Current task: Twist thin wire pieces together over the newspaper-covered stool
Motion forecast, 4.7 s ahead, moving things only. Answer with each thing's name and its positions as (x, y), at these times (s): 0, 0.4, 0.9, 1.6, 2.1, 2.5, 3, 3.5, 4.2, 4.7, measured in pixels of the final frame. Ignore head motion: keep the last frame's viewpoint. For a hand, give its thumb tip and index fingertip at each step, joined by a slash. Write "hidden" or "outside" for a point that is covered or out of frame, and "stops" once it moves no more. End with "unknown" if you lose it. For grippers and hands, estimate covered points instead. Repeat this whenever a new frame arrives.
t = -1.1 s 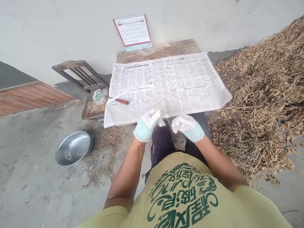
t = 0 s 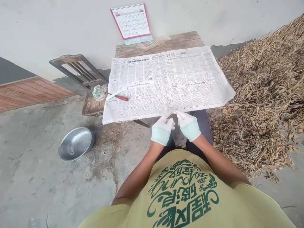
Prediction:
thin metal wire piece: (172, 115) (170, 112) (170, 114) (170, 116) (168, 117) (171, 117) (173, 120) (173, 122) stops
left hand: (172, 120)/(173, 112) (171, 120)/(171, 112) (173, 121)/(171, 112) (169, 121)/(171, 122) (168, 121)/(169, 116) (170, 121)/(170, 117) (174, 125)/(178, 124) (178, 124)/(176, 126) (177, 123)/(176, 125) (172, 121)/(172, 120)
right hand: (179, 115)/(173, 113) (176, 115)/(170, 111) (178, 118)/(170, 114) (173, 122)/(172, 122) (172, 123)/(170, 122) (174, 123)/(172, 123) (174, 116)/(172, 117) (178, 116)/(174, 119) (180, 116)/(175, 122) (174, 122)/(177, 127)

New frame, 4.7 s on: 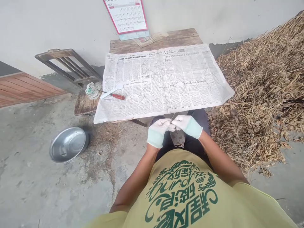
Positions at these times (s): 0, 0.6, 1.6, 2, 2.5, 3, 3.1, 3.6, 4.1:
thin metal wire piece: (172, 123) (169, 126) (171, 124) (170, 127) (175, 131) (175, 132) (176, 132) (175, 131) (168, 124)
left hand: (171, 120)/(171, 119) (170, 129)/(172, 128) (169, 124)/(170, 123) (167, 121)/(168, 123) (171, 125)/(172, 129) (171, 128)/(172, 132) (171, 129)/(172, 132) (171, 126)/(172, 129) (163, 121)/(166, 120)
right hand: (173, 121)/(175, 127) (175, 120)/(173, 124) (175, 123)/(172, 126) (173, 125)/(170, 126) (172, 121)/(169, 123) (173, 122)/(170, 126) (173, 122)/(170, 126) (176, 117)/(173, 120) (174, 124)/(174, 130)

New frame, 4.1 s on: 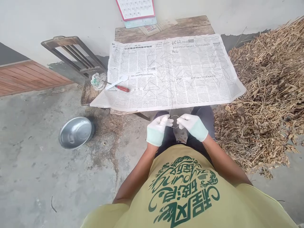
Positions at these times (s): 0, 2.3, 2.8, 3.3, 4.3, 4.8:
thin metal wire piece: hidden hidden hidden (155, 46) (183, 110) (183, 111)
right hand: (179, 120)/(179, 127) (178, 135)/(179, 137) (177, 134)/(179, 137) (177, 133)/(177, 137) (190, 108)/(187, 116) (186, 112)/(180, 109)

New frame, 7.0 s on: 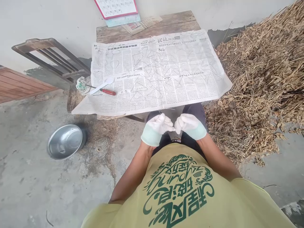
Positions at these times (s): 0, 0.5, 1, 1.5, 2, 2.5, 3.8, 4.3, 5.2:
thin metal wire piece: (173, 127) (172, 119) (170, 117) (171, 114) (175, 115) (177, 123) (171, 113) (171, 116) (172, 116)
left hand: (165, 114)/(168, 121) (168, 117)/(169, 115) (170, 120)/(169, 113) (167, 115)/(169, 112) (169, 119)/(172, 117) (173, 124)/(177, 124) (163, 117)/(164, 114) (162, 116)/(165, 113) (167, 119)/(168, 116)
right hand: (181, 117)/(183, 126) (177, 115)/(172, 112) (177, 118)/(171, 114) (180, 112)/(172, 112) (191, 105)/(188, 112) (180, 115)/(173, 115) (184, 109)/(184, 115) (173, 121)/(169, 123) (178, 121)/(174, 125)

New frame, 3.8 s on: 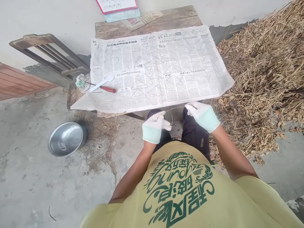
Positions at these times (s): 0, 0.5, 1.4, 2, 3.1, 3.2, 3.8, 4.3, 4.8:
thin metal wire piece: (172, 111) (172, 114) (173, 114) (174, 118) (176, 126) (175, 125) (170, 116) (171, 115) (168, 119)
left hand: (164, 115)/(165, 112) (163, 113)/(166, 111) (168, 117)/(169, 114) (171, 117)/(172, 116) (176, 123)/(175, 127) (174, 121)/(175, 124) (167, 115)/(169, 114) (169, 118)/(172, 119) (169, 122)/(170, 124)
right hand: (185, 107)/(185, 113) (174, 119)/(170, 121) (179, 118)/(175, 123) (176, 119)/(176, 124) (179, 114)/(175, 119) (180, 111)/(175, 117) (172, 117)/(173, 125) (174, 114)/(181, 123) (173, 113)/(180, 121)

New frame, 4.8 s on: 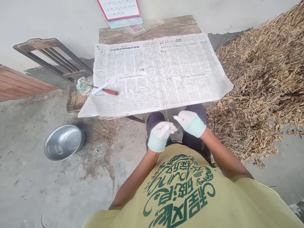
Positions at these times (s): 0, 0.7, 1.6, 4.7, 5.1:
thin metal wire piece: (170, 121) (172, 118) (156, 110) hidden hidden
left hand: (170, 124)/(172, 126) (171, 122)/(172, 122) (151, 103)/(154, 108) (140, 52)/(137, 54) (136, 47)/(136, 50)
right hand: (174, 116)/(181, 123) (173, 120)/(180, 123) (180, 125)/(186, 132) (171, 132)/(174, 134) (171, 132)/(174, 134)

